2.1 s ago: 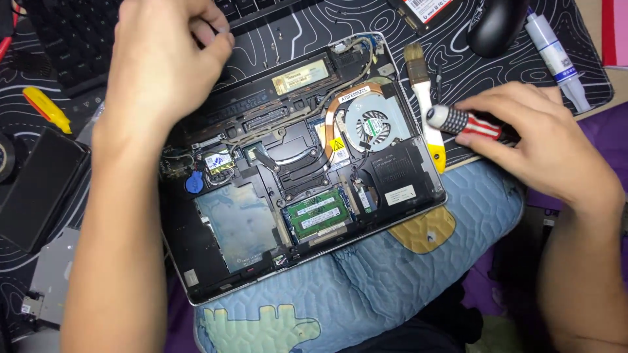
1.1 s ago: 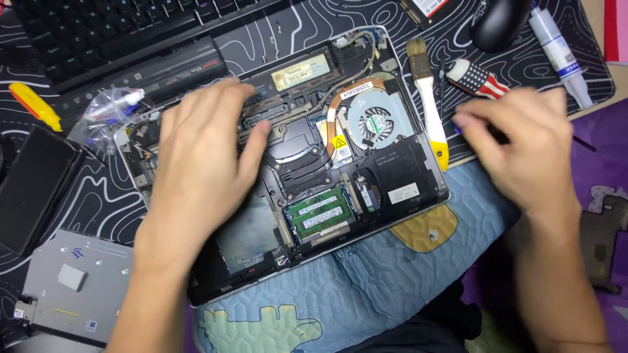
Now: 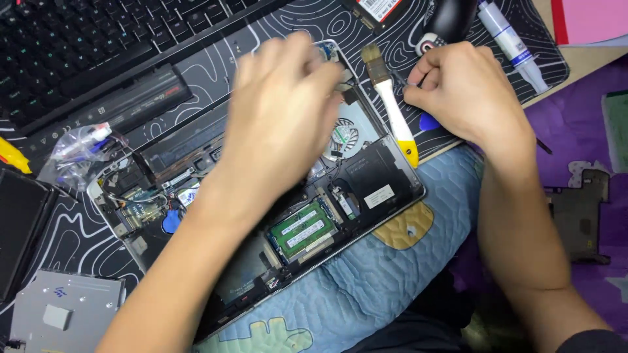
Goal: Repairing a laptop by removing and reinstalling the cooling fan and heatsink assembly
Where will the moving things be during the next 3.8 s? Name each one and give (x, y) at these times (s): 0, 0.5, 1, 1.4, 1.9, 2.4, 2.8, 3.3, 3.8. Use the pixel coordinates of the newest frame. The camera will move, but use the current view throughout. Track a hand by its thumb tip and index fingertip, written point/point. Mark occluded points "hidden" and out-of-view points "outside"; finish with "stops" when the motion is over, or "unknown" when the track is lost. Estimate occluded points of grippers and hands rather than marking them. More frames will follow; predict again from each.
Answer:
small black precision screwdriver: (400, 82) (479, 85) (440, 83) (470, 82) (470, 112) (367, 189) (361, 181) (344, 119) (344, 103)
left hand: (331, 96)/(327, 86) (370, 75)/(378, 81) (382, 87)/(375, 62) (388, 93)/(386, 67) (339, 156)/(334, 150) (290, 205)/(279, 166) (297, 196)/(292, 156) (310, 141)/(302, 118) (309, 127)/(310, 109)
right hand: (410, 95)/(415, 95) (467, 91)/(468, 84) (430, 89)/(436, 81) (463, 85)/(470, 74) (466, 111)/(465, 103) (376, 191)/(372, 163) (370, 182)/(368, 157) (343, 114)/(346, 107) (352, 101)/(343, 93)

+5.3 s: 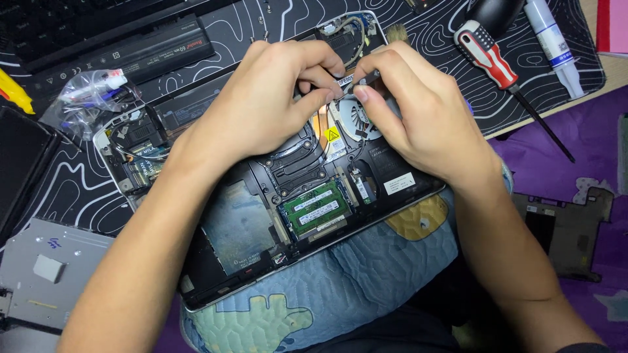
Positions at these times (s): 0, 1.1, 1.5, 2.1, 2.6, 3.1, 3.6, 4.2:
left hand: (335, 91)/(338, 81) (332, 93)/(337, 80) (325, 92)/(335, 81) (331, 88)/(337, 80) (325, 89)/(327, 79) (322, 95)/(331, 85) (330, 117)/(333, 89) (333, 132)/(333, 84)
right hand: (360, 89)/(359, 76) (358, 91)/(354, 73) (366, 93)/(358, 81) (369, 91)/(361, 80) stops

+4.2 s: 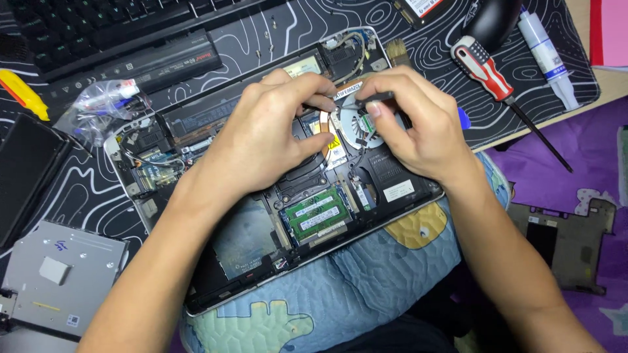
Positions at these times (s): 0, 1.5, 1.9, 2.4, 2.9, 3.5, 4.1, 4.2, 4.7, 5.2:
small black precision screwdriver: (367, 100) (367, 101) (368, 101) (369, 99) (368, 101) (361, 95) (340, 78) (345, 75) (345, 89) (341, 75)
left hand: (333, 141)/(333, 96) (335, 138)/(333, 96) (336, 139)/(334, 95) (336, 138)/(334, 96) (338, 138)/(336, 94) (297, 99)/(316, 78) (281, 114)/(294, 93) (280, 117)/(286, 94) (342, 92)/(326, 60) (358, 87)/(343, 61)
right hand: (370, 104)/(365, 92) (370, 106)/(364, 95) (369, 106)/(364, 94) (371, 103)/(364, 94) (368, 105)/(361, 95) (363, 103)/(355, 95) (337, 96)/(335, 82) (340, 91)/(346, 82) (332, 94)/(357, 100) (321, 99)/(349, 102)

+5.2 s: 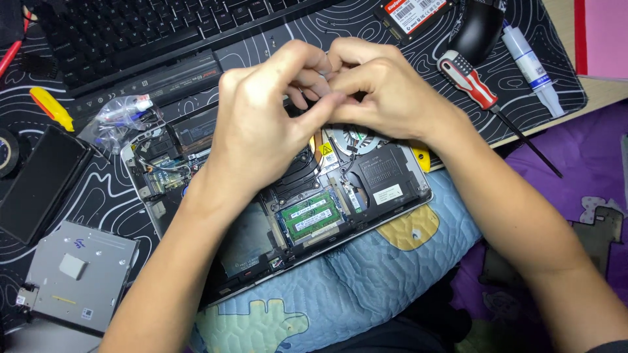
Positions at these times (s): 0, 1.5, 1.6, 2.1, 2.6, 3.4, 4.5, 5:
small black precision screwdriver: (331, 86) (336, 94) (342, 92) (336, 89) (338, 83) (338, 85) (343, 92) (335, 92)
left hand: (345, 96)/(329, 74) (334, 100)/(341, 66) (339, 101)/(345, 66) (339, 94)/(334, 64) (344, 95)/(338, 60) (344, 93)/(331, 60) (346, 99)/(332, 68) (335, 102)/(331, 65)
right hand: (315, 108)/(341, 111) (328, 114)/(320, 63) (331, 114)/(323, 62) (325, 114)/(324, 56) (318, 114)/(321, 48) (326, 110)/(320, 47) (324, 114)/(326, 55) (318, 115)/(327, 59)

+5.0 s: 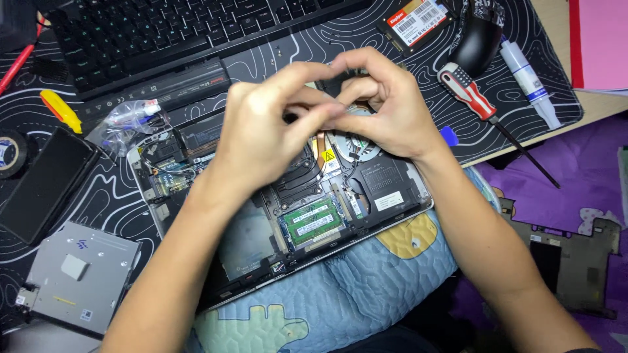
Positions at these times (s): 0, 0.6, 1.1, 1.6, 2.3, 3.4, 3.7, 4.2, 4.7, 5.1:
small black precision screwdriver: (339, 101) (427, 72) (429, 82) (440, 80) (388, 84) (367, 70) (374, 60) (371, 67) (365, 83) (358, 82)
left hand: (340, 111)/(336, 75) (258, 64)/(264, 44) (271, 42)/(279, 35) (277, 58)/(295, 28) (337, 112)/(342, 73) (346, 92)/(354, 62) (341, 79)/(354, 58) (337, 85)/(356, 68) (337, 83)/(358, 59) (321, 67)/(338, 44)
right hand: (322, 123)/(332, 70) (419, 79)/(445, 45) (428, 90)/(438, 75) (431, 91)/(435, 70) (379, 91)/(390, 55) (361, 79)/(367, 48) (367, 67)/(375, 40) (362, 80)/(370, 48) (359, 93)/(362, 70) (356, 91)/(351, 69)

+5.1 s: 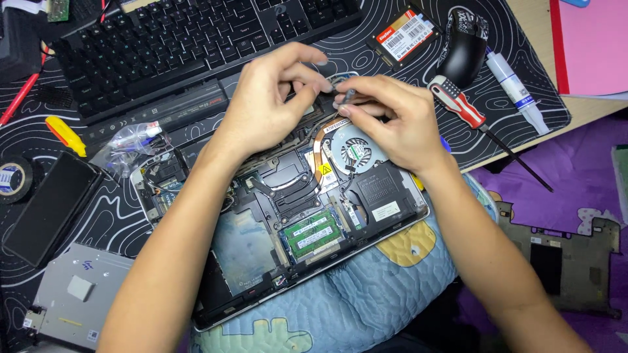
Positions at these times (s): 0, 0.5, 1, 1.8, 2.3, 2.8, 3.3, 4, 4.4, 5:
left hand: (310, 86)/(326, 65) (348, 83)/(325, 60) (342, 93)/(344, 66) (346, 85)/(342, 71) (349, 96)/(355, 58) (339, 91)/(344, 72) (343, 82)/(329, 70) (348, 85)/(316, 59) (341, 77)/(318, 48) (328, 82)/(331, 54)
right hand: (345, 107)/(340, 88) (324, 105)/(335, 62) (339, 107)/(338, 41) (329, 101)/(332, 38) (340, 106)/(335, 19) (330, 114)/(327, 21) (326, 109)/(321, 30) (329, 111)/(333, 46) (332, 110)/(337, 32) (327, 111)/(340, 42)

